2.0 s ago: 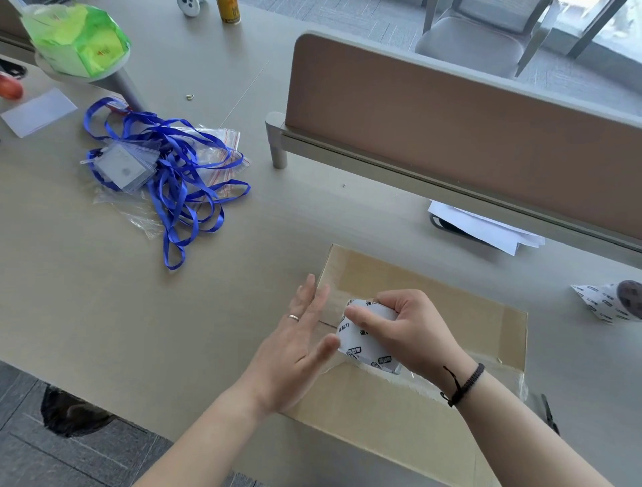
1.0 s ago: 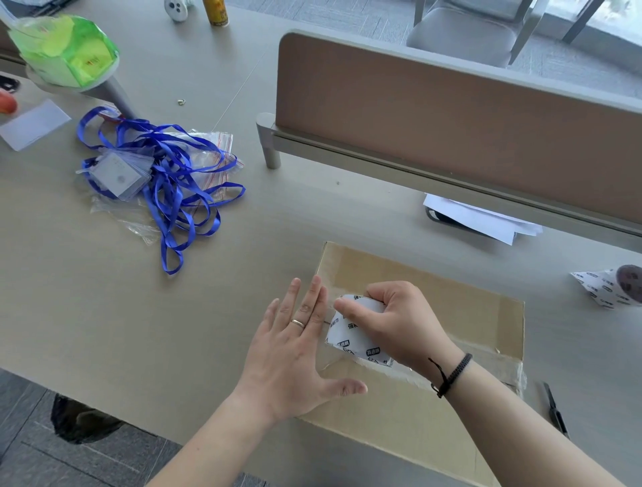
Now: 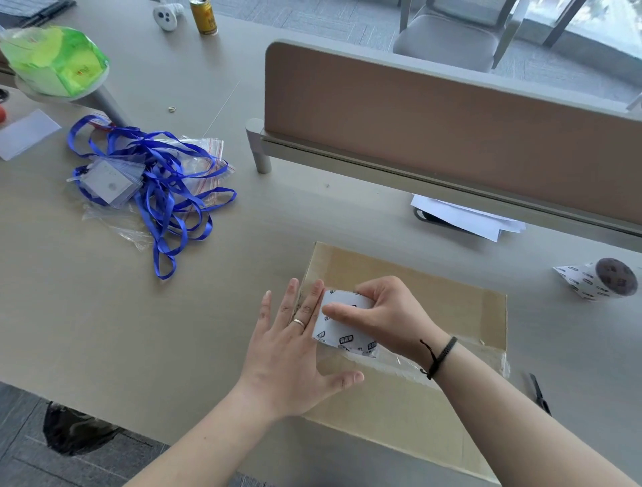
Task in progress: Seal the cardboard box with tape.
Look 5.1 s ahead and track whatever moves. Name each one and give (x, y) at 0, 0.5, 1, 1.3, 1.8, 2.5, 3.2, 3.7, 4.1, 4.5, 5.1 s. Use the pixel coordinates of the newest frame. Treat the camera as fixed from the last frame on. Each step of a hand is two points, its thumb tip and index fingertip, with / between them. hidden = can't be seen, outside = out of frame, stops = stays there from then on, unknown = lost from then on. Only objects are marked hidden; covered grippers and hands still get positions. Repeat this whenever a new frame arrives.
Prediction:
tape roll with white printed core: (346, 321) (398, 336) (405, 339) (444, 350) (493, 365) (600, 385) (573, 391) (562, 388) (562, 389) (561, 390) (577, 394)
left hand: (362, 374)/(338, 294) (363, 372)/(322, 283) (363, 373)/(324, 286) (364, 372)/(323, 284) (363, 372)/(324, 284) (366, 376)/(327, 285) (384, 389)/(342, 304) (414, 400)/(372, 312) (490, 440)/(451, 334) (555, 472)/(522, 355) (532, 418)/(506, 334)
right hand: (323, 308)/(362, 323) (366, 321)/(419, 328) (381, 330)/(414, 348) (410, 342)/(476, 347) (449, 347)/(524, 345) (569, 382)/(633, 369) (533, 393)/(599, 382) (526, 388)/(583, 377) (526, 389)/(587, 376) (523, 387)/(585, 381) (545, 381)/(616, 391)

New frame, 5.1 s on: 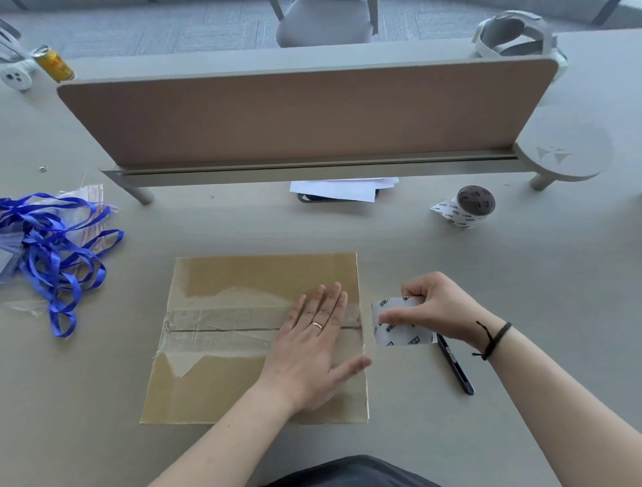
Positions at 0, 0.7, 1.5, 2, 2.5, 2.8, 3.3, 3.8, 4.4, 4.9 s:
tape roll with white printed core: (403, 321) (399, 328) (413, 329) (410, 331) (406, 327) (407, 328) (407, 334) (410, 333) (411, 334) (419, 332)
left hand: (369, 355)/(343, 288) (352, 311)/(329, 271) (349, 303)/(338, 268) (374, 300)/(340, 270) (368, 303)/(339, 276) (364, 304)/(342, 273) (360, 329)/(342, 269) (361, 304)/(346, 270) (363, 336)/(343, 269) (440, 354)/(434, 362)
right hand: (381, 318)/(427, 308) (382, 324)/(424, 325) (390, 323)/(423, 322) (389, 320)/(426, 322) (386, 315)/(419, 318) (385, 316)/(421, 317) (385, 323)/(418, 321) (389, 324)/(425, 321) (390, 321)/(429, 318) (404, 317)/(435, 321)

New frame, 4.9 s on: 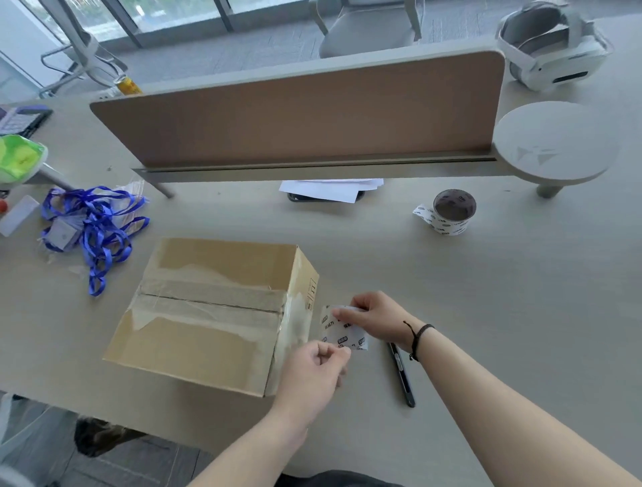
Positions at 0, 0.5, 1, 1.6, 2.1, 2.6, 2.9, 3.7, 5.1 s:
tape roll with white printed core: (344, 327) (342, 329) (344, 329) (345, 328) (345, 328) (346, 329) (346, 329) (345, 334) (399, 343)
black craft knife: (401, 375) (401, 375) (392, 363) (385, 280) (353, 248) (307, 272) (291, 271) (329, 234) hidden
left hand: (347, 349)/(341, 356) (333, 335)/(325, 318) (324, 327)/(327, 317) (327, 330)/(327, 319) (326, 331)/(328, 320) (328, 333)/(328, 320) (328, 332)/(328, 320) (325, 332)/(329, 326) (404, 316)/(406, 293)
right hand: (332, 311)/(363, 319) (338, 308)/(356, 323) (394, 369)/(406, 366) (400, 293)/(391, 278) (349, 252)/(355, 243) (305, 257)/(317, 280) (289, 259)/(307, 278) (328, 223)/(335, 231) (428, 304)/(411, 319)

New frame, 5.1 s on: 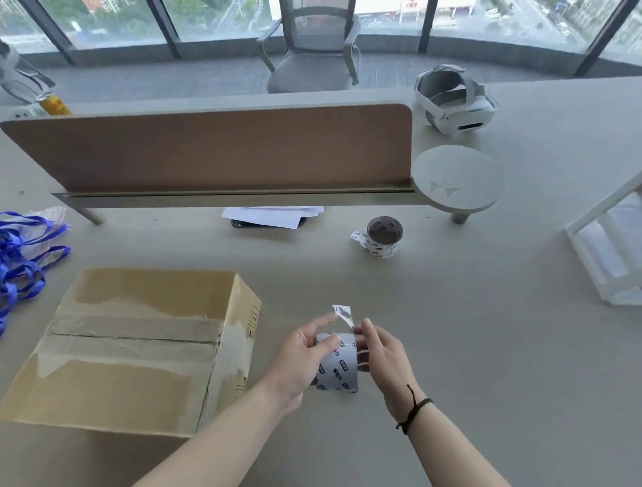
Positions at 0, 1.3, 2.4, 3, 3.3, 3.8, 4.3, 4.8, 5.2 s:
brown cardboard box: (135, 346) (135, 346) (135, 346) (135, 346) (135, 346) (135, 346) (135, 346) (116, 352) (122, 347)
tape roll with white printed core: (337, 362) (441, 247) (440, 246) (438, 249) (438, 250) (440, 234) stops
left hand: (340, 336)/(342, 313) (455, 210)/(459, 197) (458, 196)/(461, 215) (459, 194)/(470, 219) (465, 183)/(442, 224) (405, 212)/(407, 236) (325, 264)/(330, 292) (142, 305)/(148, 286) (136, 346)/(139, 303)
right hand: (362, 323)/(348, 338) (462, 205)/(454, 221) (463, 200)/(444, 209) (464, 196)/(440, 220) (461, 199)/(448, 219) (448, 228)/(441, 252) (322, 275)/(323, 279) (209, 356)/(190, 336) (208, 344)/(216, 327)

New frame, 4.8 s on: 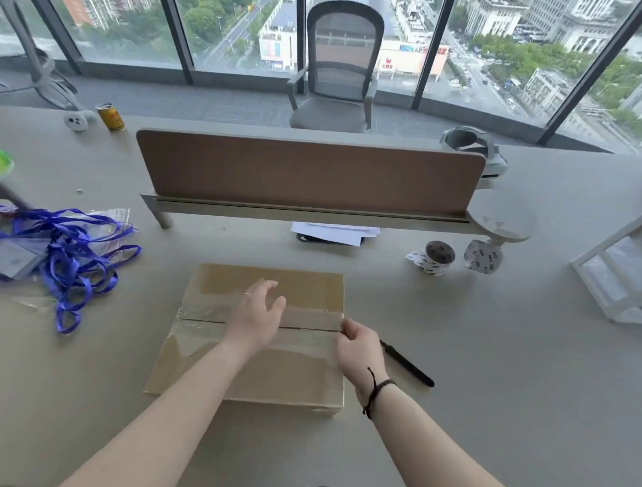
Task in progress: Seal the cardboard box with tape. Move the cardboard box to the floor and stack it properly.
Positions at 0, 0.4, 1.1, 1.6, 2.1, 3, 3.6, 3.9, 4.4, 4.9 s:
brown cardboard box: (259, 336) (255, 334) (248, 332) (248, 332) (248, 332) (253, 332) (254, 333) (266, 340) (437, 463) hidden
left hand: (280, 296)/(276, 282) (273, 333)/(267, 297) (261, 362)/(271, 326) (239, 349)/(250, 331) (227, 349)/(236, 324) (196, 351)/(194, 348) (194, 351)/(195, 346) (207, 357)/(207, 346) (353, 456)/(348, 422) outside
right hand: (341, 342)/(320, 325) (333, 334)/(331, 321) (268, 355)/(273, 330) (270, 358)/(276, 351) (252, 352)/(263, 329) (302, 353)/(316, 355) (306, 356)/(314, 357) (318, 374)/(329, 368) outside unknown

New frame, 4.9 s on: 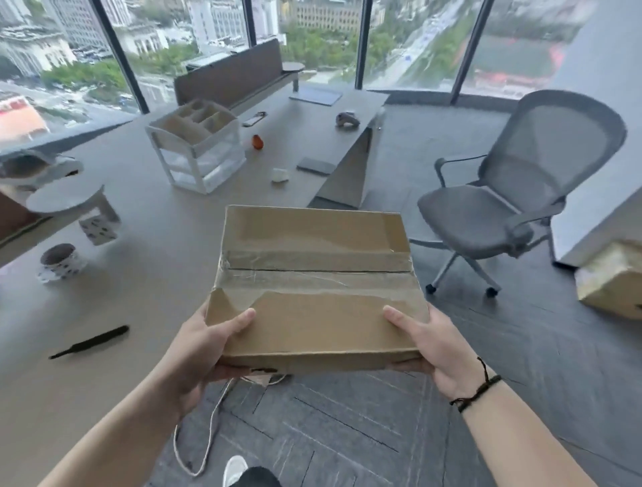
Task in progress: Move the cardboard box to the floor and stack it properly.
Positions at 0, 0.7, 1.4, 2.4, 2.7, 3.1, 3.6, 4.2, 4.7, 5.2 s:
brown cardboard box: (316, 283) (637, 246) outside outside outside outside outside outside outside outside
left hand: (256, 311)/(246, 299) (566, 234)/(558, 228) outside outside outside outside outside outside outside outside
right hand: (383, 309)/(388, 299) outside outside outside outside outside outside outside outside outside

